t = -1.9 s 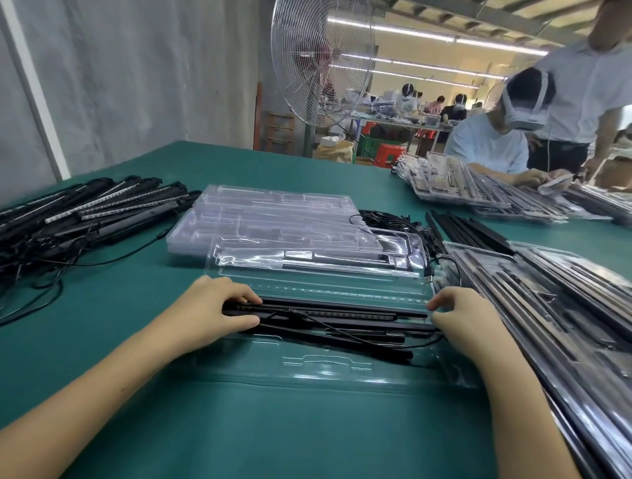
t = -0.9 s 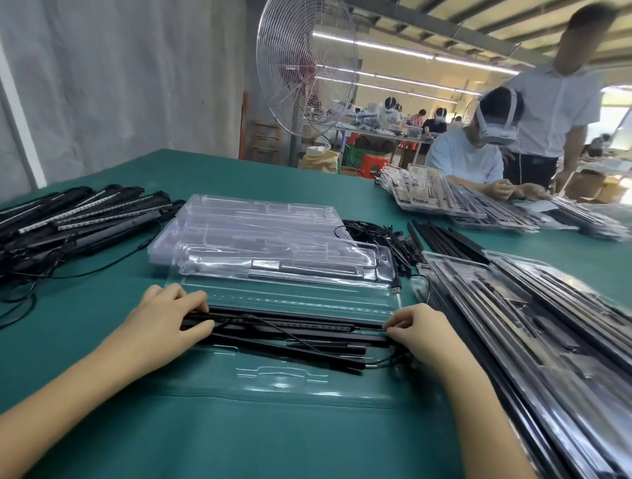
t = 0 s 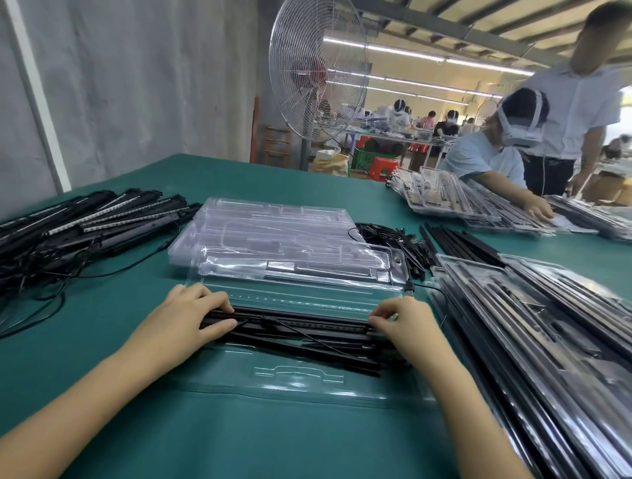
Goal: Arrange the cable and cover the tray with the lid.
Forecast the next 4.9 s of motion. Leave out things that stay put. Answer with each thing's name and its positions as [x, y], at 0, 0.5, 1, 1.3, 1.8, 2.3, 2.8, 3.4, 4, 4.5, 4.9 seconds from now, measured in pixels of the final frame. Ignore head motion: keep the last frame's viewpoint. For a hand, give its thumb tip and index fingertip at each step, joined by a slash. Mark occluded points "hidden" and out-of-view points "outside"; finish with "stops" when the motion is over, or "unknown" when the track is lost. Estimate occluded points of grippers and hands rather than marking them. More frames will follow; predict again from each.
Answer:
black LED light bars with cable and inline controller: [296, 334] [299, 335] [301, 333] [305, 334] [302, 333] [296, 335] [296, 334] [297, 335] [315, 321] stops
left hand: [239, 319]/[234, 315] [241, 317]/[238, 305] [241, 315]/[248, 295] [244, 318]/[262, 307] [241, 318]/[265, 323] [262, 341]/[270, 327] [253, 348]/[267, 321] [253, 340]/[267, 318] [279, 324]/[291, 306] [276, 321]/[290, 305] [278, 318]/[291, 306]
right hand: [370, 316]/[367, 320] [406, 303]/[413, 290] [263, 319]/[261, 315] [273, 324]/[258, 322] [283, 330]/[259, 330] [438, 310]/[426, 308] [425, 287]/[416, 280] [428, 272]/[430, 266] [490, 137]/[481, 135] [393, 179]/[379, 178] [367, 240]/[358, 238]

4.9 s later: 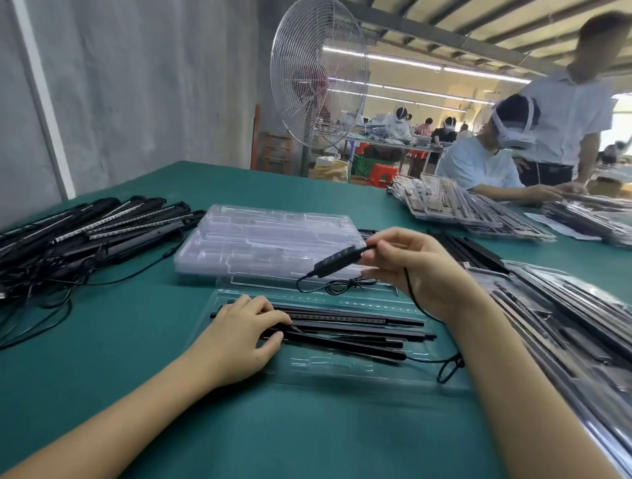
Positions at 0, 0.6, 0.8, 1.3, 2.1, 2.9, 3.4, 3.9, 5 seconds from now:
left hand: [285, 326]/[298, 313] [294, 317]/[291, 323] [300, 325]/[291, 321] [310, 345]/[295, 317] [328, 294]/[320, 284] [245, 263]/[254, 269] unknown
right hand: [375, 248]/[366, 245] [361, 356]/[357, 366] [337, 359]/[351, 350] [331, 371]/[333, 361] [340, 370]/[339, 348] [336, 372]/[337, 351] [336, 370]/[336, 351] [336, 370]/[336, 348] [453, 334]/[414, 293]

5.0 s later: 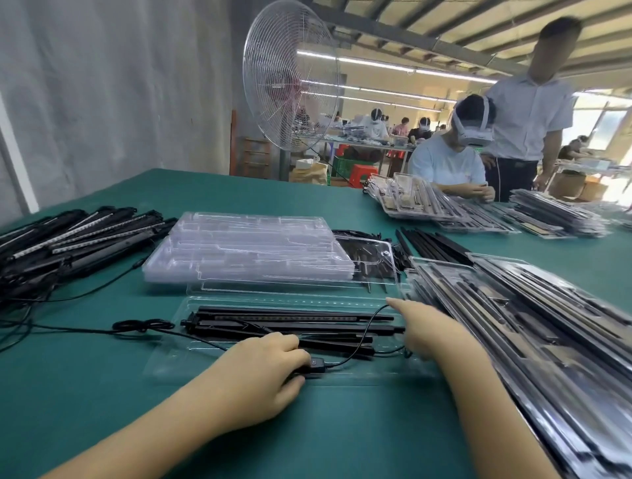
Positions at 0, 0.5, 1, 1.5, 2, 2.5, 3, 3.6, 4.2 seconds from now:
left hand: [313, 368]/[320, 353] [299, 371]/[319, 349] [325, 359]/[296, 369] [315, 370]/[309, 365] [323, 363]/[308, 364] [323, 358]/[303, 361] [324, 365]/[310, 356] [326, 370]/[343, 333] [321, 375]/[344, 337]
right hand: [418, 325]/[382, 288] [421, 344]/[408, 330] [394, 342]/[415, 349] [392, 360]/[413, 329] [383, 326]/[404, 307] [408, 337]/[395, 330] [348, 323]/[354, 311] [356, 313]/[351, 308] [351, 337]/[337, 322]

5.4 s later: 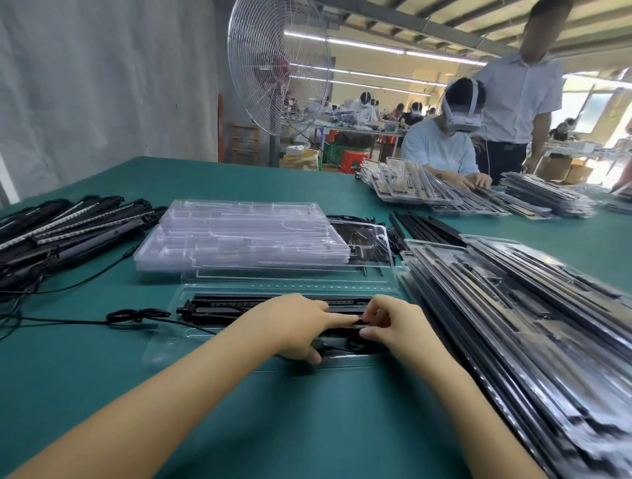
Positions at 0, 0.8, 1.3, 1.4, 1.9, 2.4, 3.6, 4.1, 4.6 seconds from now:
black LED light bars with cable and inline controller: [282, 313] [285, 314] [284, 314] [283, 314] [286, 313] [288, 310] [267, 303] [270, 303] [262, 302]
clear plastic clamshell tray with hinged lid: [287, 298] [287, 298] [287, 298] [287, 298] [287, 298] [289, 297] [269, 292] [269, 292] [266, 286]
left hand: [321, 355]/[358, 313] [323, 335]/[365, 335] [322, 338]/[367, 334] [323, 347]/[366, 335] [340, 347]/[360, 329] [327, 343]/[360, 330] unknown
right hand: [360, 334]/[362, 328] [386, 342]/[389, 333] [373, 337]/[375, 337] [368, 338]/[376, 332] [369, 351]/[399, 341] [370, 226]/[382, 212] [189, 293]/[198, 288] [135, 327]/[125, 328] [300, 214]/[306, 204]

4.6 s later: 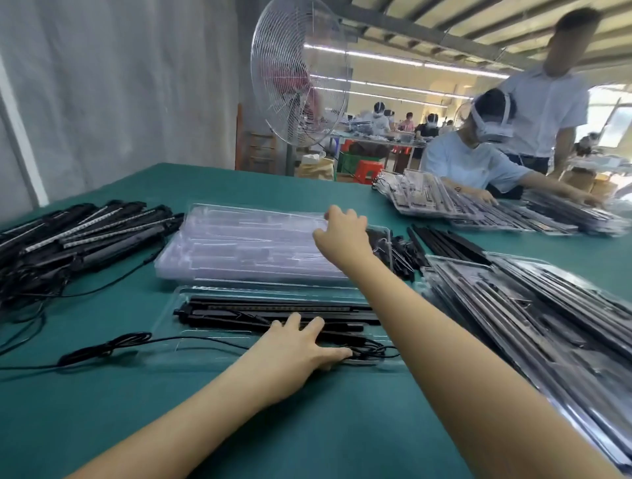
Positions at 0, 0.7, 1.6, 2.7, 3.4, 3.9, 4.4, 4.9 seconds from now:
black LED light bars with cable and inline controller: [281, 316] [284, 318] [281, 319] [272, 314] [276, 312] [271, 314] [270, 317] [264, 313]
clear plastic clamshell tray with hinged lid: [284, 298] [287, 301] [274, 314] [267, 317] [267, 316] [265, 319] [260, 319] [255, 317]
left hand: [305, 346]/[353, 340] [319, 345]/[354, 339] [326, 365]/[354, 345] [358, 346]/[367, 351] [323, 330]/[335, 299] [321, 326]/[318, 319] [317, 342]/[336, 309] [314, 339]/[330, 308]
right hand: [322, 227]/[328, 217] [424, 222]/[401, 259] [377, 320]/[400, 314] [373, 320]/[386, 306] [396, 324]/[394, 333] [392, 324]/[392, 334] [385, 330]/[388, 331] [393, 327]/[389, 323]

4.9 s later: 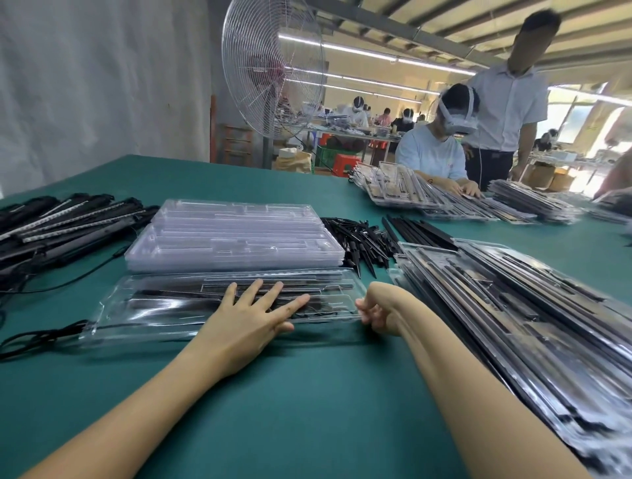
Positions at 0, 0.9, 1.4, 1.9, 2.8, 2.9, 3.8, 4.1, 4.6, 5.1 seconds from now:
left hand: [290, 323]/[304, 292] [283, 315]/[298, 290] [304, 323]/[306, 295] [364, 294]/[364, 304] [365, 300]/[359, 307] [360, 296]/[358, 305] [362, 299]/[362, 303] [361, 297]/[358, 305] [359, 299]/[361, 304] [358, 305]/[359, 309]
right hand: [366, 309]/[362, 306] [350, 309]/[360, 305] [351, 306]/[362, 304] [353, 303]/[356, 302] [354, 309]/[360, 317] [347, 305]/[355, 316] [356, 311]/[359, 306] [350, 305]/[353, 309] [357, 311]/[357, 311] [350, 309]/[361, 314]

